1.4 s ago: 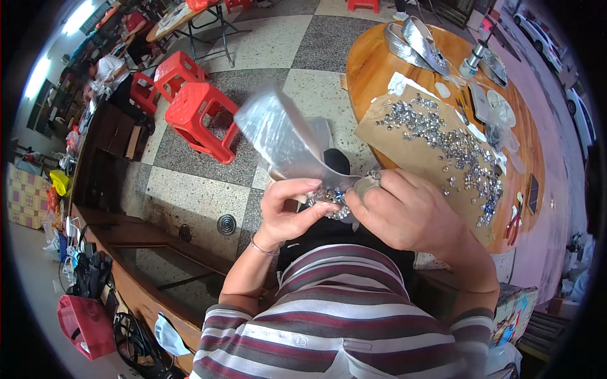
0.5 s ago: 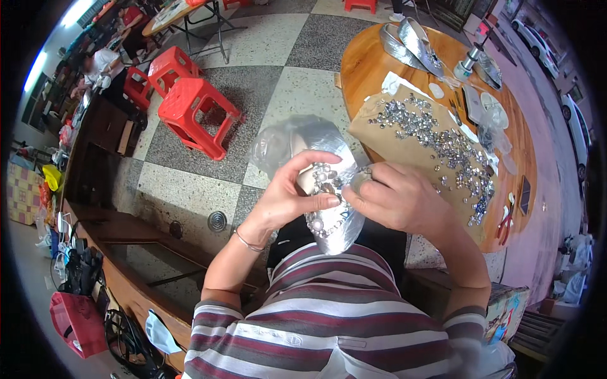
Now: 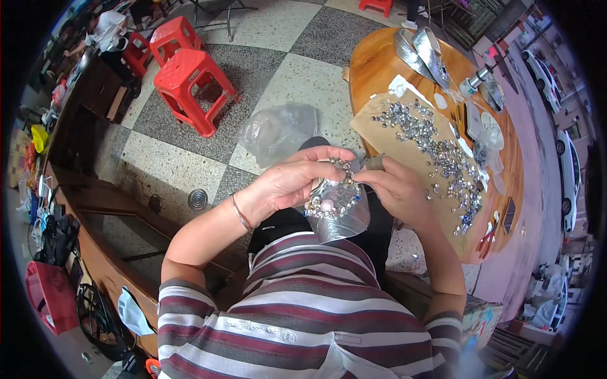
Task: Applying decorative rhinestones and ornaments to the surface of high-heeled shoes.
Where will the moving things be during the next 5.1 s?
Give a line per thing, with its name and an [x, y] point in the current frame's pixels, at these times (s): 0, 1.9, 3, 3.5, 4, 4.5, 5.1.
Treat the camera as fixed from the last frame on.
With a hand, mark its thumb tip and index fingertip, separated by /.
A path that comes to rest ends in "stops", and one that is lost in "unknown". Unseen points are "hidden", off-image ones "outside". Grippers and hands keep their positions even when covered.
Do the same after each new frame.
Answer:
silver shoe upper with beads and rhinestones: [337, 201] [141, 124] [90, 141] [146, 123] [240, 124] stops
sewing needle with thread: [350, 177] hidden [302, 203] [291, 224] [274, 140] [280, 134] [302, 139]
left hand: [342, 174]/[353, 158] [135, 121]/[124, 115] [80, 147]/[76, 148] [155, 123]/[132, 106] [272, 144]/[242, 103] [281, 143]/[248, 101] [300, 150]/[280, 120]
right hand: [368, 184]/[357, 179] [507, 271]/[521, 260] [501, 281]/[507, 277] [492, 245]/[501, 233] [292, 152]/[285, 140] [294, 152]/[290, 137] [319, 133]/[337, 101]

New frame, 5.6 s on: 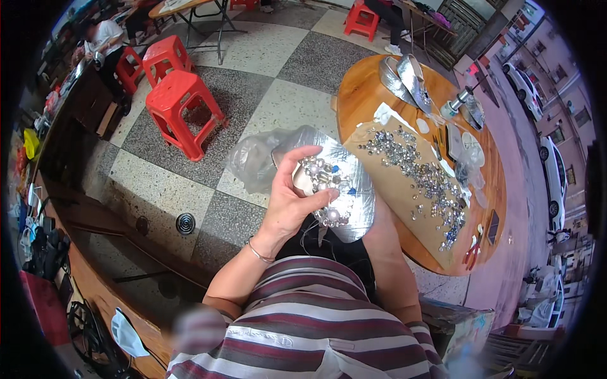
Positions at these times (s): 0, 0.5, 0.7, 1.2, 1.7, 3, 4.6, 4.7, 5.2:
silver shoe upper with beads and rhinestones: [332, 180] [228, 157] [177, 155] [231, 155] [338, 180] [342, 188] [195, 151] [198, 154] [274, 149]
sewing needle with thread: [343, 225] [348, 239] [349, 242] hidden hidden hidden [409, 311] [412, 310] [439, 315]
left hand: [333, 195]/[316, 151] [217, 157]/[206, 124] [162, 152]/[163, 128] [222, 155]/[203, 127] [342, 196]/[328, 155] [344, 193]/[335, 164] [201, 140]/[179, 134] [198, 144]/[176, 141] [255, 140]/[237, 129]
right hand: [361, 174]/[337, 165] [492, 270]/[496, 266] [501, 313]/[499, 310] [507, 294]/[508, 288] [352, 202]/[350, 187] [345, 200]/[358, 170] [535, 344]/[534, 340] [540, 336]/[539, 332] [541, 317]/[541, 319]

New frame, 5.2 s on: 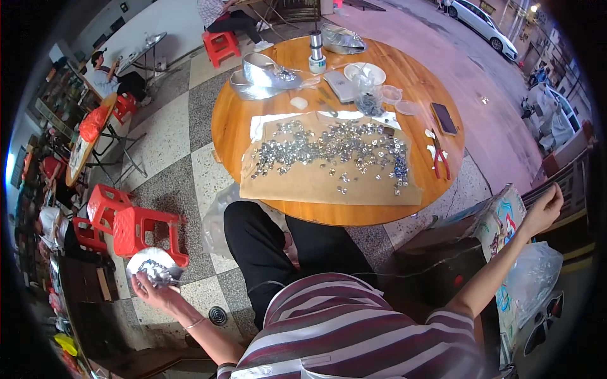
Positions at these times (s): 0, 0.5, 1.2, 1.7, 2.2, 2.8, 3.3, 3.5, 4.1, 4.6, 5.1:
silver shoe upper with beads and rhinestones: [155, 269] [196, 226] [204, 216] [210, 209] [213, 209] [221, 214] [219, 217] [214, 215] [224, 197] [232, 199] [199, 218]
sewing needle with thread: [417, 273] [273, 254] [231, 248] [228, 243] [224, 239] hidden hidden hidden hidden hidden hidden
left hand: [137, 278]/[132, 275] [159, 245]/[170, 223] [171, 227]/[184, 208] [183, 219]/[197, 202] [191, 218]/[201, 203] [205, 218]/[209, 205] [202, 221]/[201, 207] [201, 218]/[194, 207] [208, 201]/[204, 194] [206, 204]/[211, 196] [181, 218]/[190, 211]
right hand: [554, 188]/[556, 187] [362, 177]/[357, 174] [224, 210]/[221, 205] [223, 203]/[219, 200] [227, 203]/[224, 200] [231, 207]/[226, 205] [231, 209]/[225, 206] [229, 206]/[224, 203] [312, 159]/[312, 158] [307, 127]/[310, 123] [288, 140]/[292, 138]

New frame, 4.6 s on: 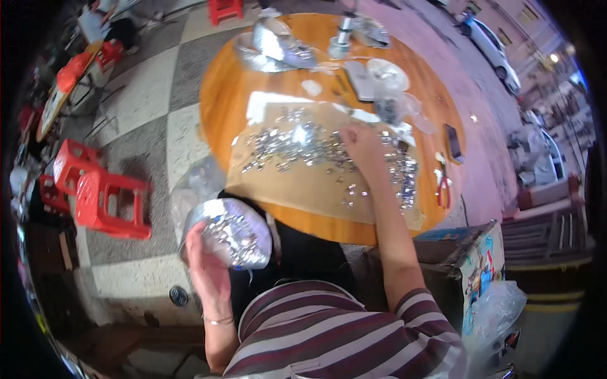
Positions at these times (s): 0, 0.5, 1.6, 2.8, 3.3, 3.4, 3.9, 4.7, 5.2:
silver shoe upper with beads and rhinestones: [232, 233] [184, 262] [188, 290] [170, 286] [161, 278] [158, 278] [151, 276] [154, 281] [155, 294]
sewing needle with thread: hidden hidden [182, 270] [176, 282] [190, 282] [191, 281] [194, 284] [198, 286] [184, 301]
small silver rhinestone: hidden hidden [183, 269] [174, 279] [185, 279] [186, 279] [187, 283] [190, 289] [181, 302]
left hand: [192, 238]/[200, 224] [155, 257]/[167, 245] [173, 279]/[186, 272] [168, 282]/[183, 278] [183, 286]/[189, 284] [184, 287]/[188, 284] [187, 293]/[184, 288] [195, 304]/[186, 299] [188, 313]/[183, 310]
right hand: [341, 135]/[344, 131] [316, 149]/[320, 146] [188, 272]/[186, 269] [193, 284]/[180, 282] [196, 283]/[188, 272] [197, 284]/[189, 271] [199, 287]/[193, 277] [199, 287]/[195, 282] [196, 301]/[187, 300]

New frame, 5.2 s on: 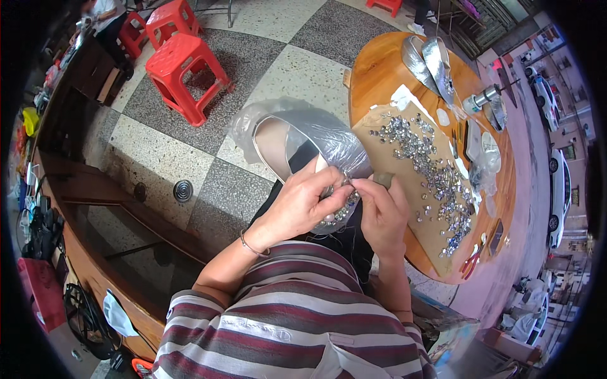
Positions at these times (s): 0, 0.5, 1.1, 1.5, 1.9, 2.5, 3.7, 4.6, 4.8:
silver shoe upper with beads and rhinestones: [321, 154] [321, 151] [326, 157] [323, 158] [303, 178] [309, 206] [328, 244] [265, 256] [260, 254]
sewing needle with thread: [349, 181] [357, 180] [359, 192] [354, 202] [348, 215] [346, 228] [358, 247] [316, 270] [310, 261]
small silver rhinestone: [345, 180] [353, 180] [356, 192] [352, 201] [345, 219] [344, 234] [358, 253] [308, 270] [303, 266]
left hand: [346, 194]/[338, 188] [353, 194]/[347, 187] [355, 206]/[347, 198] [351, 217]/[342, 207] [347, 238]/[352, 209] [345, 254]/[357, 227] [353, 269]/[363, 251] [300, 286]/[297, 265] [296, 282]/[291, 262]
right hand: [361, 188]/[360, 181] [364, 189]/[364, 183] [364, 197]/[367, 193] [354, 206]/[359, 202] [350, 221]/[350, 215] [348, 232]/[356, 227] [356, 252]/[365, 247] [321, 274]/[331, 268] [317, 270]/[324, 263]

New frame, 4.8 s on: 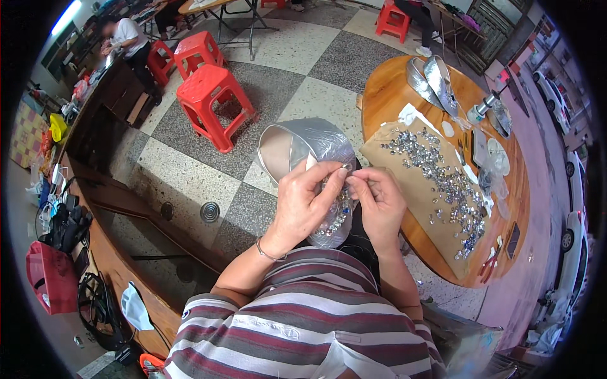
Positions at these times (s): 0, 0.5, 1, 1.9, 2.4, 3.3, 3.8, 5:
silver shoe upper with beads and rhinestones: [320, 159] [317, 164] [308, 162] [314, 166] [308, 159] [339, 173] [335, 172] [343, 175]
sewing needle with thread: [348, 174] [343, 174] [339, 175] [340, 176] [342, 173] [353, 160] [353, 166] [361, 173]
small silver rhinestone: [345, 166] [339, 167] [336, 170] [335, 172] [337, 171] [349, 158] [349, 163] [357, 171]
left hand: [341, 175]/[337, 167] [334, 176]/[334, 171] [330, 179]/[329, 173] [331, 182]/[331, 176] [333, 179]/[330, 174] [348, 168]/[351, 161] [349, 171]/[349, 160] [352, 175]/[352, 166]
right hand: [353, 181]/[357, 175] [348, 180]/[352, 174] [342, 182]/[346, 176] [344, 181]/[346, 177] [346, 177]/[348, 173] [361, 166]/[359, 155] [363, 173]/[360, 163] [369, 179]/[369, 170]

